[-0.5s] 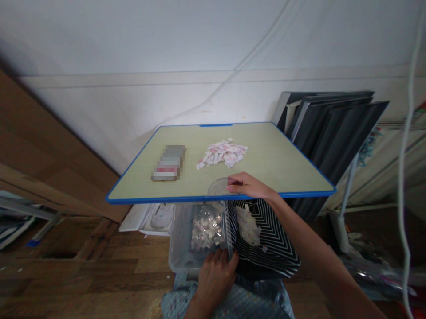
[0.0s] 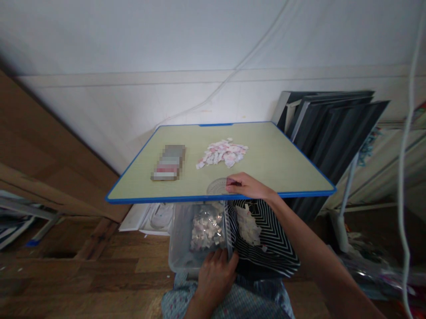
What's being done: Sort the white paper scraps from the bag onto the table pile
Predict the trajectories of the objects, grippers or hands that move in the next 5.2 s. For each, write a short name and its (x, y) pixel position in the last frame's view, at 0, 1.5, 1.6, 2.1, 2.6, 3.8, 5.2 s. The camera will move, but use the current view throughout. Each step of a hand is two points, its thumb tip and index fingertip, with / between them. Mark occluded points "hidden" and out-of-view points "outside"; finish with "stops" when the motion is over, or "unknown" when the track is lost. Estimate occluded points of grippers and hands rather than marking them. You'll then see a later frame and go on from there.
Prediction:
clear plastic protractor: (220, 187) (217, 200) (217, 199) (235, 173) (255, 143) (250, 148) (262, 157)
right hand: (225, 190)/(233, 192) (223, 201)/(227, 206) (222, 202)/(226, 206) (241, 176)/(244, 180) (258, 144)/(257, 148) (251, 149)/(251, 153) (263, 157)/(264, 160)

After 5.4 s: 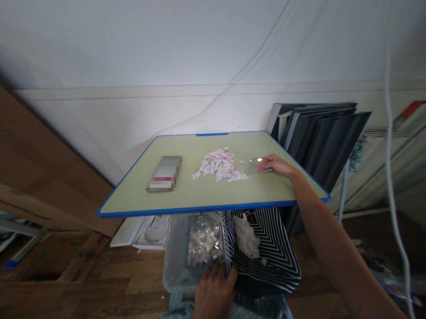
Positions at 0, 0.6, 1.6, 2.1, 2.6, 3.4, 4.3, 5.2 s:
clear plastic protractor: (258, 166) (261, 167) (262, 179) (261, 173) (262, 176) (264, 181) (259, 192) (266, 195)
small cluster of white paper scraps: hidden hidden (248, 190) (247, 188) (247, 188) (249, 192) (249, 200) hidden
right hand: (257, 166)/(259, 170) (261, 167)/(262, 169) (266, 179)/(269, 184) (266, 175)/(265, 180) (266, 176)/(267, 182) (266, 179)/(275, 185) (264, 193)/(274, 199) (268, 195)/(278, 198)

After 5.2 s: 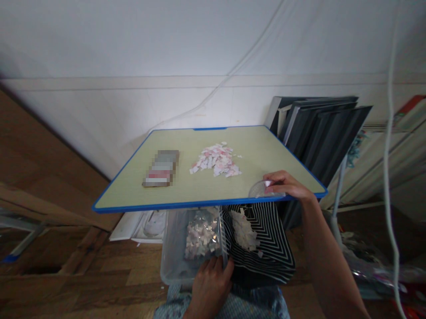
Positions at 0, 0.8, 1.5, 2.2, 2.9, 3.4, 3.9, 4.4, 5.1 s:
clear plastic protractor: (263, 190) (257, 171) (256, 172) (253, 174) (245, 177) (244, 176) (235, 182) (232, 184) (202, 187)
right hand: (266, 190)/(276, 193) (262, 174)/(264, 180) (261, 174)/(268, 181) (257, 176)/(264, 182) (248, 180)/(253, 186) (247, 179)/(252, 185) (240, 185)/(247, 190) (236, 186)/(243, 190) (209, 187)/(213, 191)

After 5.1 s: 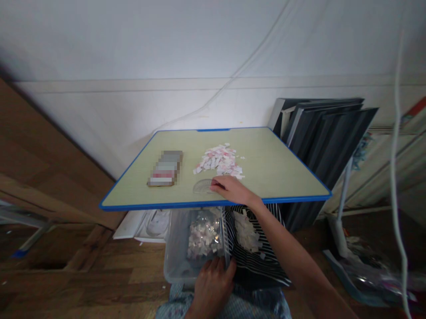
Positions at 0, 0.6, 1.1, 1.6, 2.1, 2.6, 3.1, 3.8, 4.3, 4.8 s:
clear plastic protractor: (206, 187) (207, 194) (233, 172) (257, 175) (257, 171) (249, 171) (255, 174) (253, 168) stops
right hand: (212, 187)/(216, 191) (212, 194)/(219, 198) (242, 174)/(244, 180) (263, 174)/(268, 180) (262, 173)/(265, 178) (257, 173)/(261, 179) (258, 173)/(265, 180) (259, 170)/(261, 175) stops

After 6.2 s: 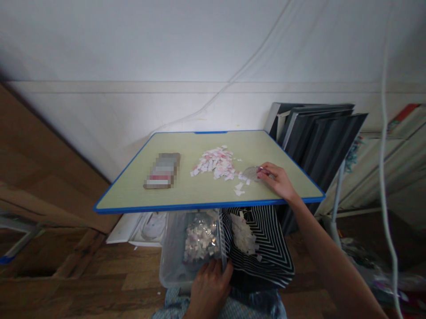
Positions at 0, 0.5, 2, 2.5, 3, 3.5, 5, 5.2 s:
clear plastic protractor: (252, 174) (251, 171) (251, 175) (251, 173) (251, 176) (253, 184) stops
right hand: (258, 174)/(259, 179) (258, 172)/(258, 176) (257, 176)/(257, 180) (257, 173)/(258, 178) (258, 177)/(259, 181) (258, 183)/(260, 187) stops

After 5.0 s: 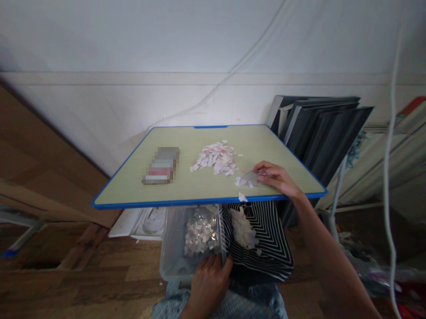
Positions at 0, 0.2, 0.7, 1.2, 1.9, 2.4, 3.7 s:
clear plastic protractor: (252, 178) (253, 179) (255, 178) (256, 179) (258, 174) (263, 178) (246, 189)
small cluster of white paper scraps: (244, 185) (244, 186) (244, 189) (244, 191) (243, 192) (243, 192) (244, 198)
right hand: (258, 179)/(258, 184) (258, 179)/(258, 183) (260, 177)/(261, 182) (261, 179)/(263, 182) (263, 173)/(264, 179) (269, 179)/(270, 185) (252, 188)/(251, 192)

